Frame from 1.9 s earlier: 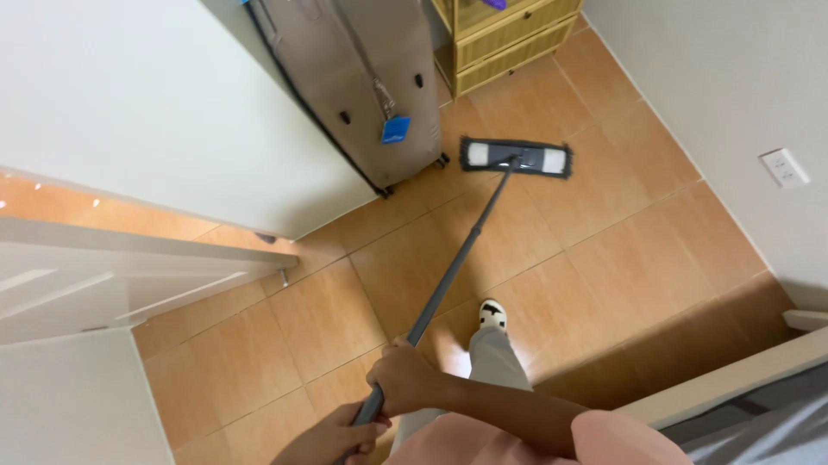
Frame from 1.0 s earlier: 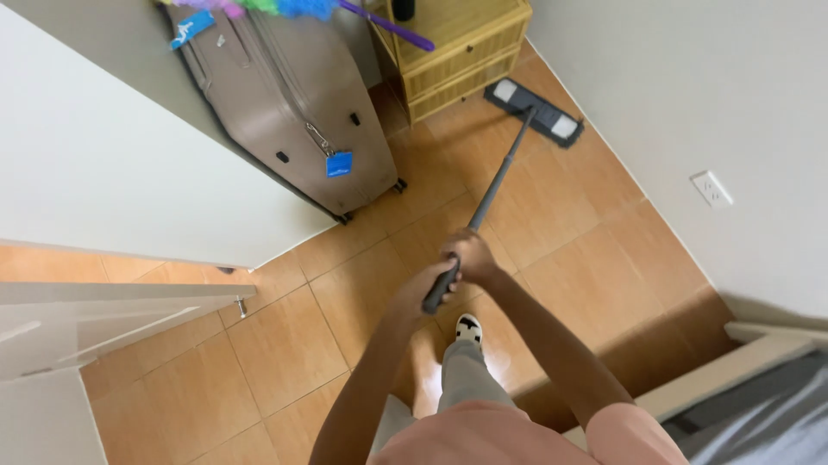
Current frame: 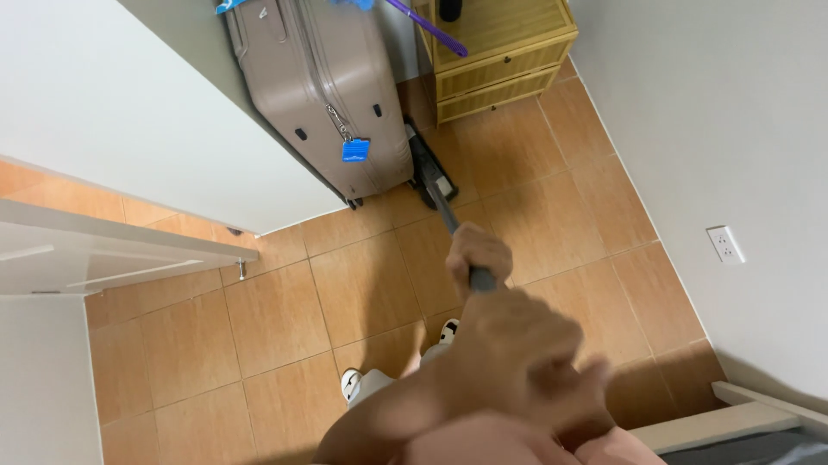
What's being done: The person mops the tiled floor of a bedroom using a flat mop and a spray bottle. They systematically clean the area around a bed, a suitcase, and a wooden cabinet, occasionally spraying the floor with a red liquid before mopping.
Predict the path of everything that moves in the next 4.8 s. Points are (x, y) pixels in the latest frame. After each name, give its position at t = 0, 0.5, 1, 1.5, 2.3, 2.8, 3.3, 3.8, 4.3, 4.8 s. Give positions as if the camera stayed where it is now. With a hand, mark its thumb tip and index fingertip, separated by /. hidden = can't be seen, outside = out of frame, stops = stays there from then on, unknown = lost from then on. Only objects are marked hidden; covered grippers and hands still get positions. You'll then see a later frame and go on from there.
grey flat mop: (444, 209) (422, 203) (416, 295) (438, 253) (493, 254) (489, 242) (472, 219) (469, 212) (482, 247) (567, 326)
left hand: (592, 363)/(534, 376) (476, 360)/(457, 371) outside (509, 422)/(482, 442) (598, 404)/(576, 429) (601, 384)/(579, 413) (559, 328)/(541, 357) (551, 298)/(532, 322) (561, 335)/(539, 362) outside
right hand: (444, 254)/(461, 270) (415, 283)/(426, 296) (404, 367)/(419, 390) (433, 329)/(445, 336) (493, 324)/(504, 335) (484, 307)/(498, 320) (476, 310)/(493, 326) (461, 252)/(482, 269) (502, 326)/(496, 314) (556, 362)/(576, 381)

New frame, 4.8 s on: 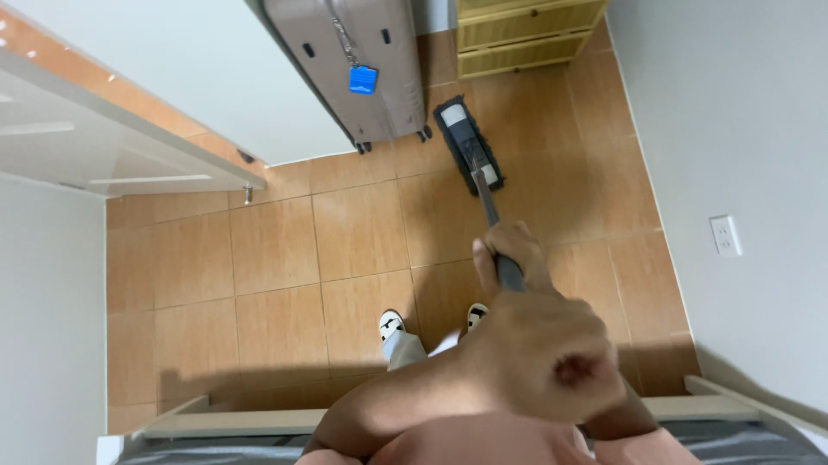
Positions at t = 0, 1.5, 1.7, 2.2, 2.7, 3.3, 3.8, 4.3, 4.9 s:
grey flat mop: (483, 191) (674, 125) (695, 104) (681, 109) (675, 153) (658, 89) (530, 208) (507, 303) (465, 242)
left hand: (608, 363)/(578, 375) (685, 303)/(665, 300) (741, 234)/(717, 232) (703, 263)/(687, 259) (716, 345)/(691, 338) (647, 152)/(618, 164) (394, 322)/(416, 269) (359, 372)/(397, 325) (301, 241)/(320, 244)
right hand: (478, 244)/(494, 263) (622, 206)/(624, 222) (647, 164)/(646, 178) (634, 180)/(637, 190) (627, 225)/(627, 235) (590, 131)/(578, 136) (414, 277)/(419, 276) (394, 330)/(404, 329) (408, 248)/(414, 252)

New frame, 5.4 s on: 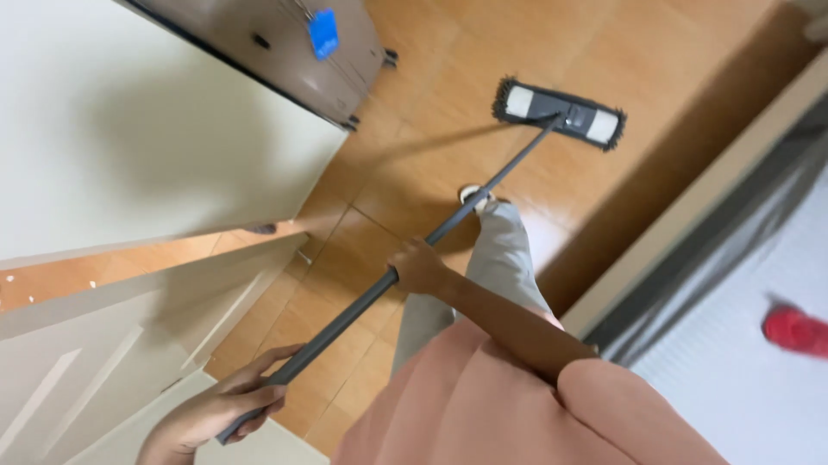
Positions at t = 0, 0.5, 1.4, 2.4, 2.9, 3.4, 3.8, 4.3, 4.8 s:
grey flat mop: (479, 196) (599, 154) (513, 248) (748, 249) (814, 251) outside outside outside outside
red spray bottle: (798, 332) (798, 332) (798, 332) (798, 332) (791, 335) (688, 279) (672, 284) (665, 292) (661, 287)
left hand: (288, 386)/(303, 347) (500, 261)/(505, 227) (317, 400)/(323, 379) (468, 430)/(508, 383) (636, 448)/(644, 389) outside outside/(794, 385) outside/(771, 384) outside/(790, 392)
right hand: (399, 278)/(395, 273) (536, 193)/(542, 182) (439, 286)/(442, 270) (752, 351)/(788, 358) outside (738, 251)/(754, 239) (715, 250)/(714, 238) (715, 254)/(710, 250) (707, 253)/(711, 243)

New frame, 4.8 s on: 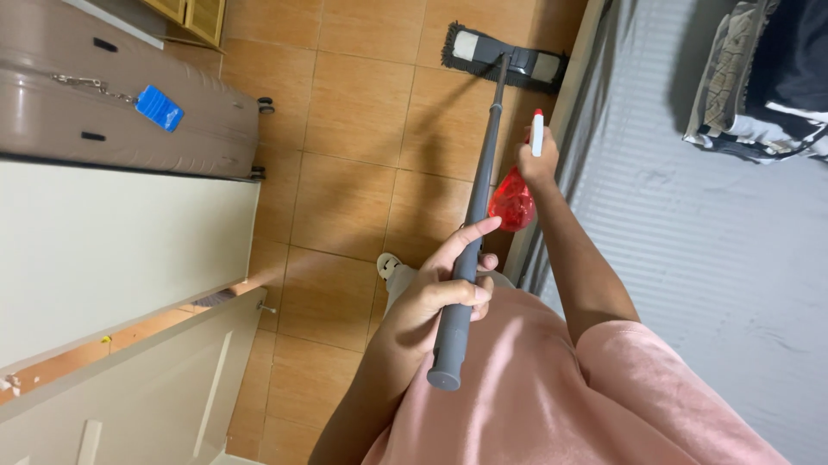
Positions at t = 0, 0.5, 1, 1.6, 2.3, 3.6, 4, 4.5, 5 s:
grey flat mop: (492, 132) (502, 129) (496, 124) (529, 110) (551, 99) (387, 217) (458, 84) outside (436, 27)
red spray bottle: (516, 192) (514, 188) (516, 187) (541, 155) (669, 196) (684, 194) stops
left hand: (478, 299)/(496, 225) (489, 296)/(506, 226) (454, 280)/(470, 206) (485, 222)/(473, 178) (498, 201)/(500, 153) (296, 372)/(319, 367) (387, 216)/(395, 221) (412, 146)/(415, 163) (329, 220)/(335, 236)
right hand: (529, 145)/(531, 135) (525, 155)/(531, 134) (509, 146)/(506, 132) (548, 124)/(571, 100) (663, 186)/(706, 188) (365, 269)/(380, 236) (447, 131)/(473, 109) (465, 77)/(492, 57) (406, 134)/(434, 107)

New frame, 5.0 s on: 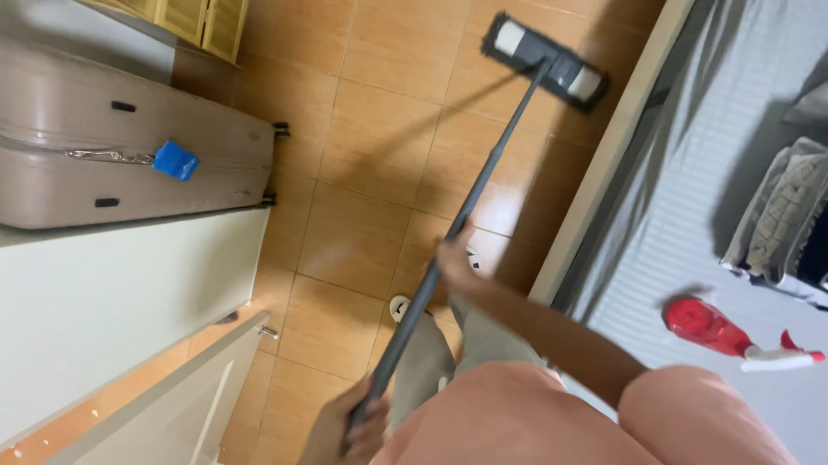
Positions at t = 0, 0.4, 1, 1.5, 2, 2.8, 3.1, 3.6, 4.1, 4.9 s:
grey flat mop: (494, 156) (565, 79) (519, 79) (472, 159) (391, 260) (373, 166) (315, 266) (290, 207) (292, 217) (284, 447)
left hand: (372, 372)/(378, 397) (526, 255)/(526, 267) (451, 271)/(457, 295) (384, 389)/(390, 396) outside (292, 351)/(310, 350) outside (232, 405)/(248, 385) (252, 388)/(264, 368) outside
right hand: (445, 238)/(476, 210) (543, 148)/(565, 120) (491, 163)/(512, 136) (437, 247)/(461, 227) (369, 337)/(400, 306) (376, 213)/(385, 202) (295, 336)/(294, 343) (317, 242)/(336, 236) (295, 290)/(302, 281) outside

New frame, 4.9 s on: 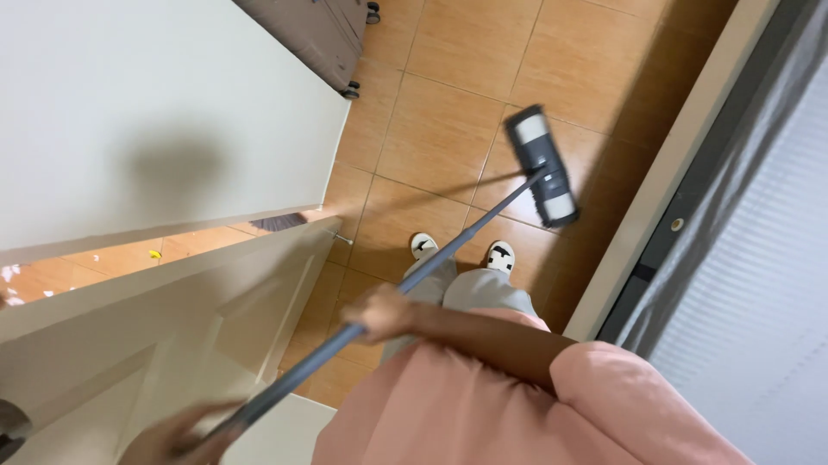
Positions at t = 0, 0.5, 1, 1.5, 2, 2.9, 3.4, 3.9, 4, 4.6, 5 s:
grey flat mop: (459, 240) (602, 159) (468, 226) (596, 201) (505, 260) outside outside outside outside (605, 304) outside
left hand: (250, 416)/(250, 394) (441, 262)/(438, 247) (114, 333)/(107, 341) (428, 253)/(410, 248) (265, 280)/(317, 228) outside outside (524, 414)/(506, 418) (549, 375)/(521, 378) (698, 216)/(649, 244) outside
right hand: (355, 335)/(357, 323) (494, 207)/(504, 209) (336, 292)/(333, 279) (487, 210)/(499, 217) (415, 209)/(420, 213) (438, 452)/outside outside (474, 403)/(476, 409) (483, 385)/(485, 386) (555, 312)/(559, 285) (801, 206)/(799, 187)

